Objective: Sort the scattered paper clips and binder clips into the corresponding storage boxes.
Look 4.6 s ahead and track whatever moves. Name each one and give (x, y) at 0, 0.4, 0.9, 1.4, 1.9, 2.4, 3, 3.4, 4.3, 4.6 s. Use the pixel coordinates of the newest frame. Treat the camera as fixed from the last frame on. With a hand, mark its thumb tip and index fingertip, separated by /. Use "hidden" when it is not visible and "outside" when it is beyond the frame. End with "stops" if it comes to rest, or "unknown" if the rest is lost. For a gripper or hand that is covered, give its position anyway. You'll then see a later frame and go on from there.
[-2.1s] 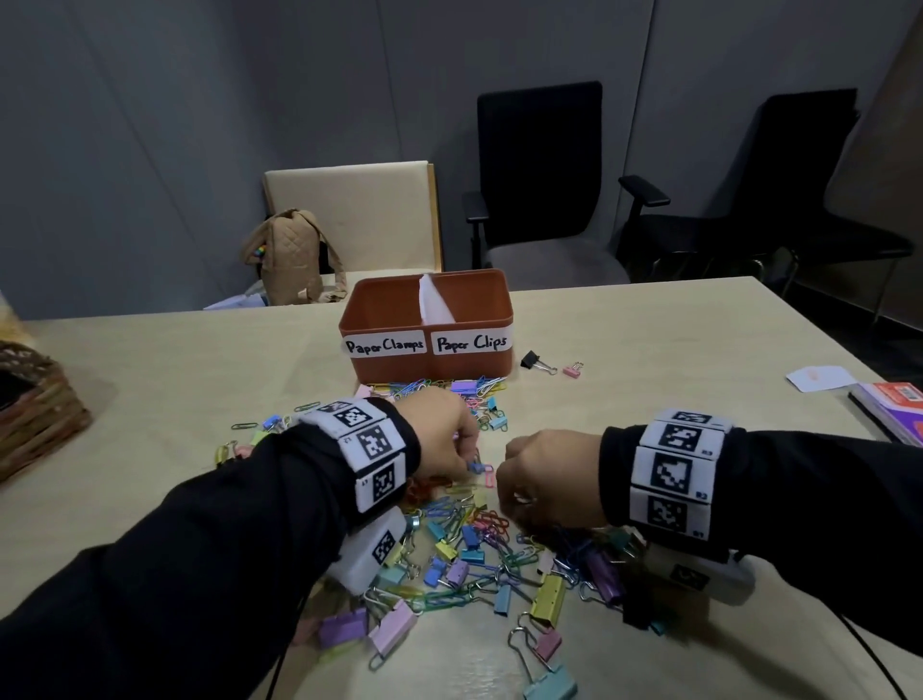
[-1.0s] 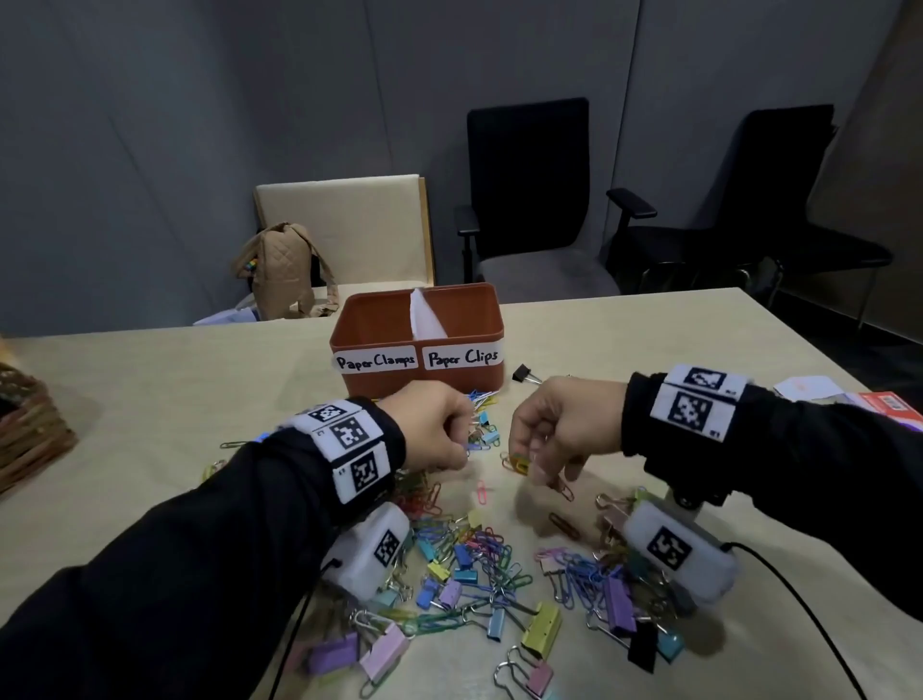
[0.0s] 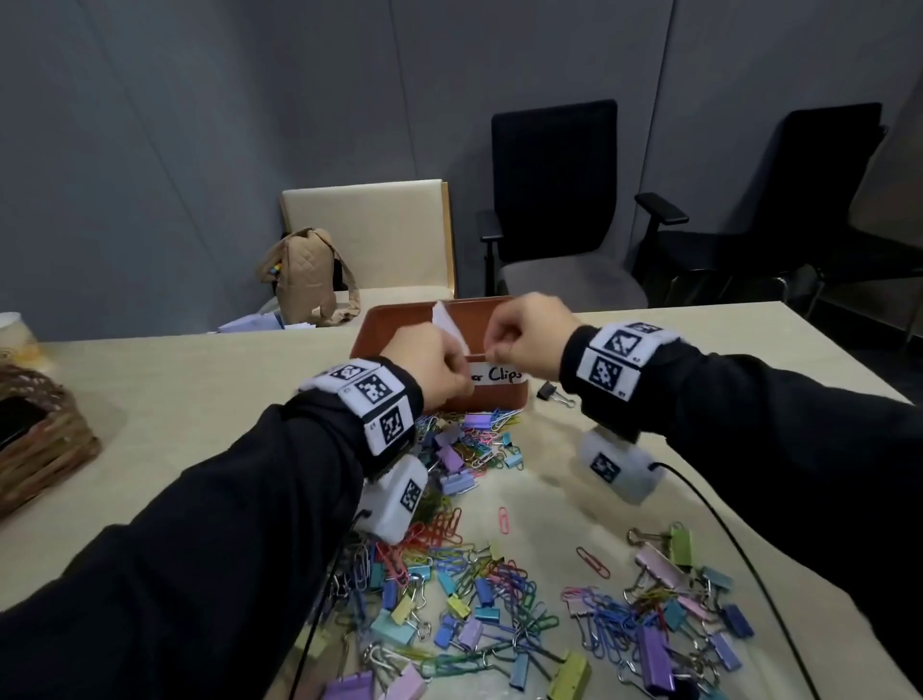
bunch of colourful paper clips: hidden hidden hidden hidden (497, 524) (552, 477) (583, 464) (592, 454) (583, 446) (579, 455)
purple binder clip: (477, 420) (490, 440) (507, 466) hidden hidden hidden (550, 471) stops
left hand: (467, 382)/(466, 384) (493, 476)/(489, 449) (461, 502)/(482, 475) (442, 500)/(453, 480) (462, 505)/(467, 490) (498, 546)/(503, 501) (543, 520)/(536, 517) (502, 511)/(507, 504) (527, 541)/(551, 537) (531, 578)/(564, 552)
right hand: (493, 348)/(487, 350) (510, 434)/(490, 419) (515, 463)/(492, 459) (511, 514)/(447, 509) (522, 527)/(507, 518) (536, 480)/(550, 469) (580, 466)/(570, 464) (593, 441)/(581, 440) (576, 442)/(552, 438) (578, 455)/(555, 451)

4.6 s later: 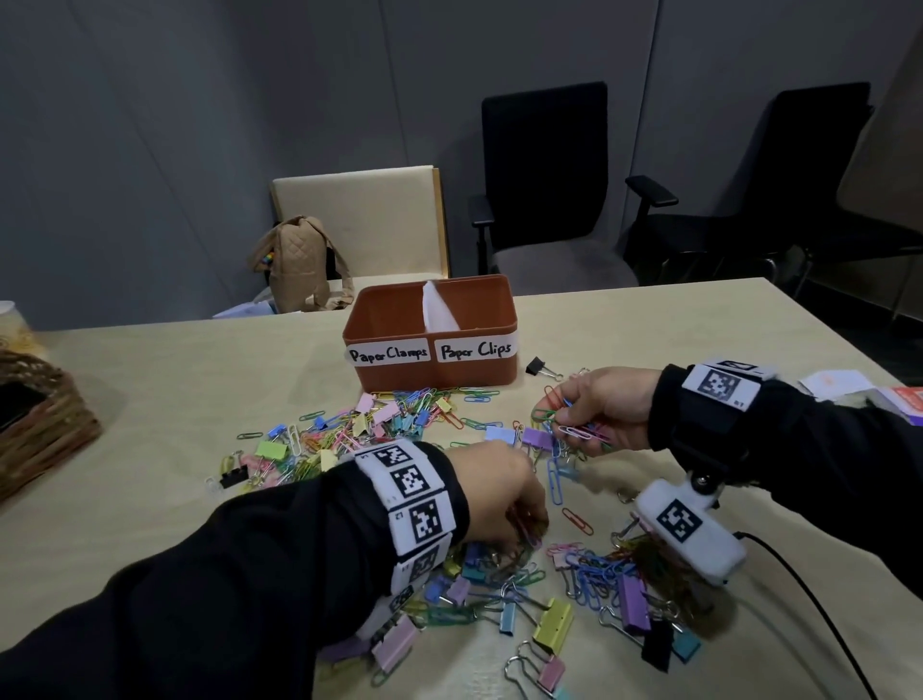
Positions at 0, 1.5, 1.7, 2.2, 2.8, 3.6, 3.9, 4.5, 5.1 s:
bunch of colourful paper clips: (565, 423) (495, 286) hidden hidden hidden hidden hidden hidden hidden
purple binder clip: (537, 437) (537, 437) (537, 437) (537, 437) (531, 460) (577, 415) (606, 380) hidden hidden
light blue binder clip: (499, 434) (499, 434) (499, 434) (499, 434) (495, 422) (512, 413) (568, 423) hidden hidden
small bunch of blue paper clips: hidden hidden hidden hidden hidden (553, 476) (553, 476) (553, 476) (529, 471)
left hand: (520, 536)/(551, 513) (432, 285)/(448, 274) (461, 316)/(466, 318) (496, 442)/(510, 431) (501, 428)/(470, 421) (514, 425)/(495, 409) (564, 429)/(552, 422) (500, 446)/(528, 429) (487, 474)/(487, 442)
right hand: (564, 423)/(542, 419) (492, 251)/(490, 250) (490, 265)/(479, 268) (564, 430)/(514, 426) (531, 482)/(535, 439) (572, 444)/(582, 402) (616, 391)/(606, 371) (559, 464)/(533, 429) (541, 495)/(499, 439)

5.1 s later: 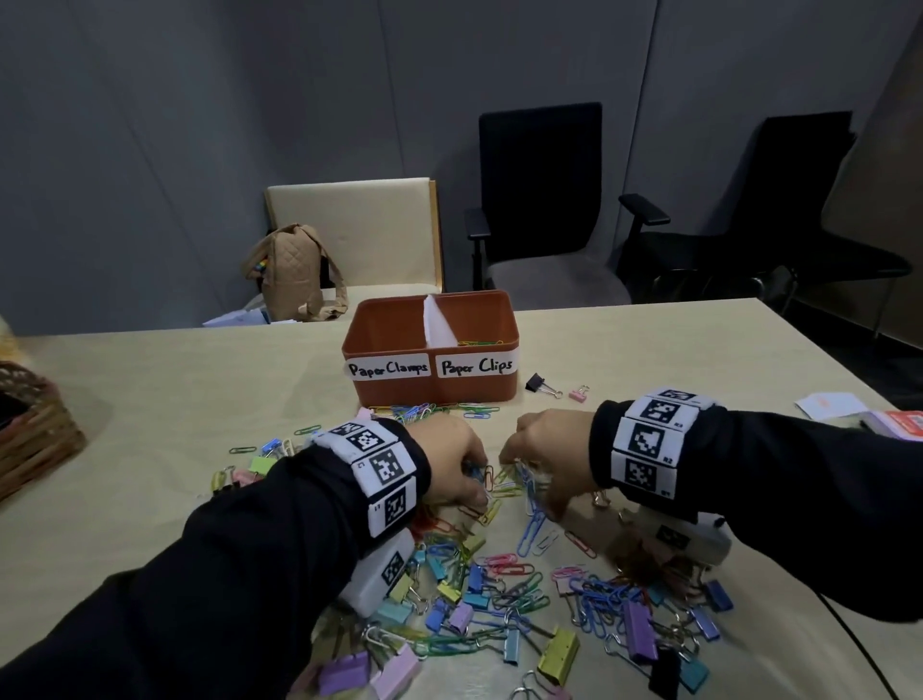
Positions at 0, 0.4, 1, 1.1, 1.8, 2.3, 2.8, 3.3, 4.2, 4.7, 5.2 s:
pale blue paper clip: hidden hidden (486, 434) (486, 389) hidden hidden hidden hidden hidden hidden hidden
small bunch of blue paper clips: (531, 491) hidden hidden hidden (496, 375) hidden hidden hidden hidden hidden hidden
left hand: (488, 494)/(487, 460) (477, 498)/(480, 486) (481, 440)/(484, 438) (479, 395)/(480, 394) (445, 345)/(452, 345) (482, 534)/(487, 459) (479, 527)/(484, 473) (465, 504)/(473, 493) (506, 451)/(501, 461) (498, 519)/(484, 467) (490, 502)/(494, 496)
right hand: (542, 516)/(499, 457) (517, 511)/(497, 505) (530, 520)/(512, 502) (531, 521)/(506, 499) (513, 384)/(500, 380) (491, 335)/(470, 324) (554, 542)/(524, 489) (550, 500)/(518, 479) (599, 438)/(557, 454) (603, 448)/(567, 468) (579, 511)/(546, 505)

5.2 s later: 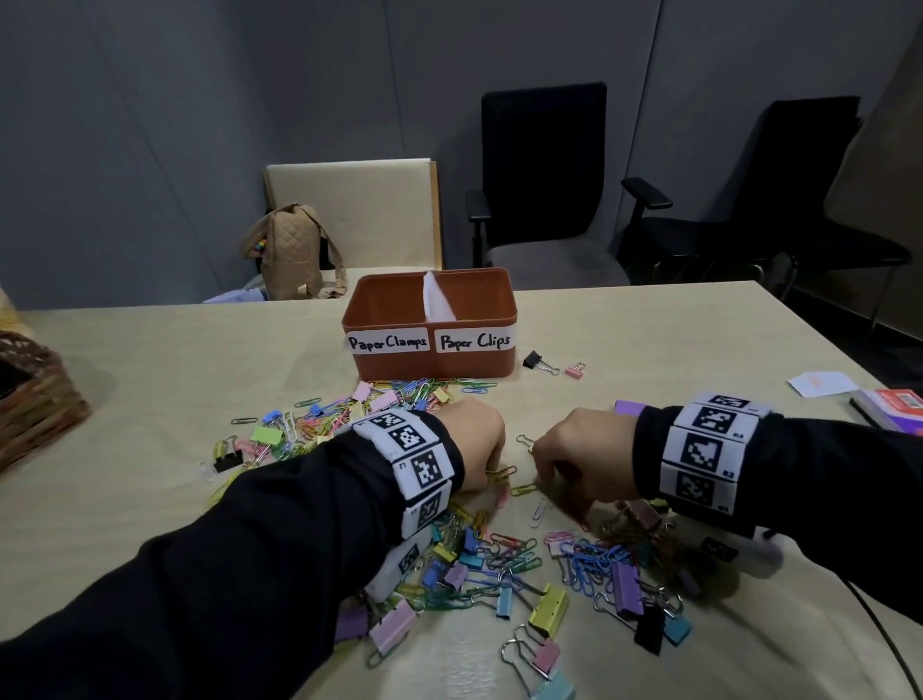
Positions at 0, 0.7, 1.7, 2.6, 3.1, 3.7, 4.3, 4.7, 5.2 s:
yellow paper clip: (502, 472) (462, 436) (462, 354) hidden hidden hidden hidden hidden hidden
small bunch of paper clips: hidden (524, 502) (503, 525) (498, 338) hidden hidden hidden hidden hidden
left hand: (486, 471)/(490, 466) (450, 439)/(452, 432) (446, 371)/(446, 364) (422, 353)/(415, 357) (411, 384)/(407, 386) (485, 521)/(480, 502) (485, 533)/(485, 518) (502, 546)/(499, 525) (472, 470)/(473, 449)
right hand: (572, 481)/(540, 475) (546, 503)/(486, 495) (510, 517)/(497, 516) (487, 333)/(484, 325) (466, 266)/(466, 271) (543, 552)/(492, 521) (547, 524)/(502, 511) (544, 535)/(522, 525) (521, 521)/(524, 508)

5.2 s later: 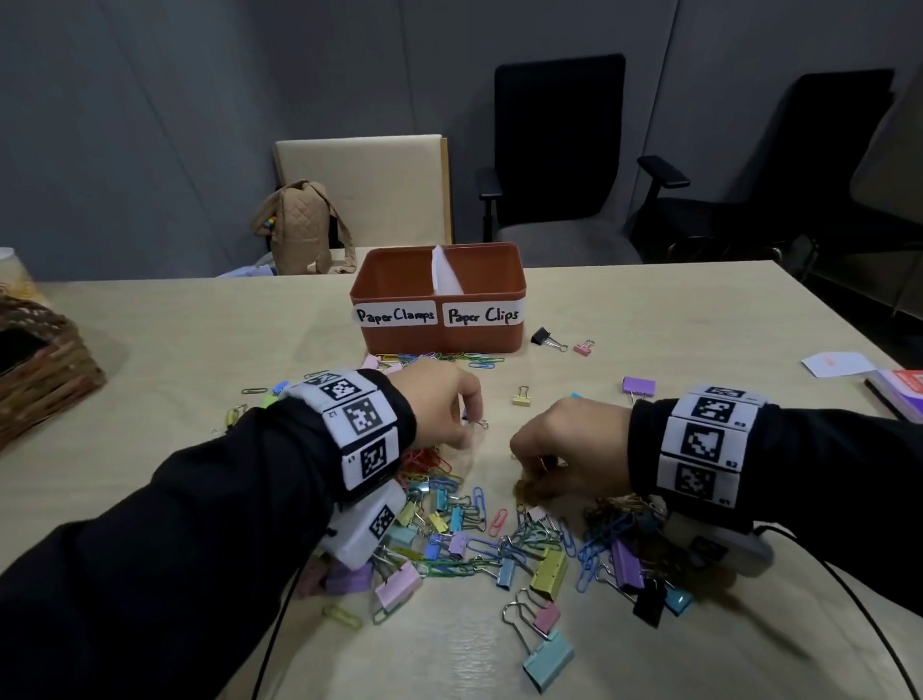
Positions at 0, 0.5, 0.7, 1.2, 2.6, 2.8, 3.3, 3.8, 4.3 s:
periwinkle binder clip: hidden hidden hidden hidden hidden (428, 404) (427, 432) (451, 419) (451, 419)
left hand: (478, 441)/(479, 421) (447, 503)/(457, 477) (445, 499)/(451, 477) (442, 430)/(440, 431) (407, 421)/(407, 404) (411, 430)/(415, 414) (441, 419)/(437, 404) (411, 372)/(434, 360) (421, 409)/(424, 379)
right hand: (525, 490)/(529, 478) (528, 519)/(476, 512) (499, 518)/(495, 512) (511, 496)/(504, 502) (446, 426)/(409, 427) (459, 441)/(439, 429) (467, 455)/(460, 448) (471, 380)/(432, 359) (452, 401)/(427, 381)

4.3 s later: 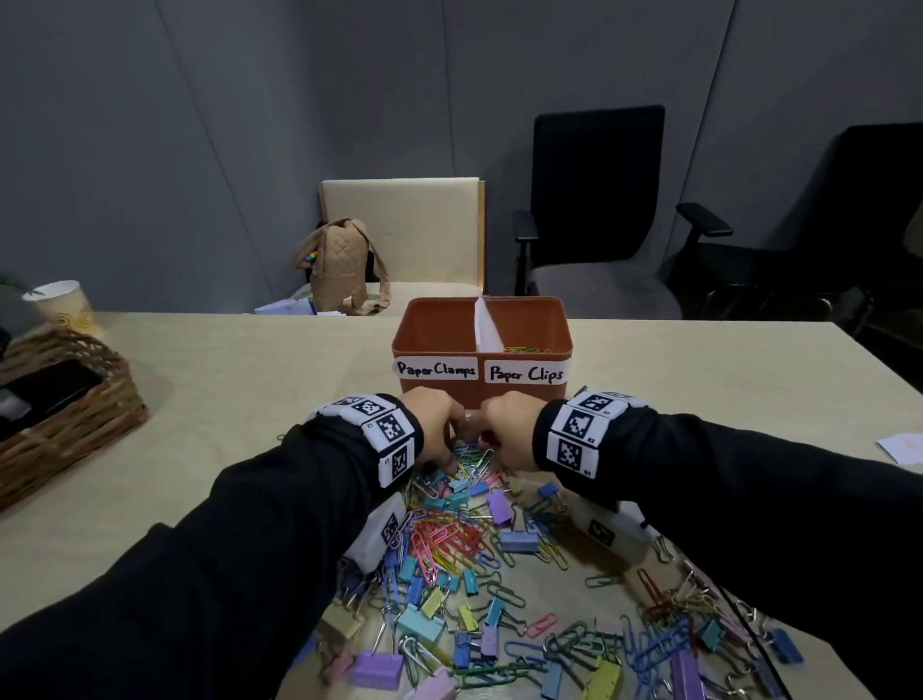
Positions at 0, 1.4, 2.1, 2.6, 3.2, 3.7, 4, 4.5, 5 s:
bunch of mixed paper clips: (469, 436) (502, 338) (524, 348) stops
pink paper clips: hidden hidden hidden hidden hidden (499, 464) (521, 353) hidden hidden
left hand: (458, 470)/(461, 436) (497, 345)/(501, 351) (484, 362)/(489, 363) (428, 469)/(442, 435) (438, 459)/(444, 435) (439, 455)/(449, 436) (470, 467)/(476, 447) (471, 485)/(475, 450) (491, 475)/(480, 458)
right hand: (490, 464)/(464, 439) (512, 338)/(510, 328) (531, 309)/(523, 300) (481, 465)/(451, 424) (489, 478)/(471, 462) (506, 460)/(494, 467) (524, 363)/(518, 363) (507, 392)/(500, 382) (523, 493)/(505, 452)

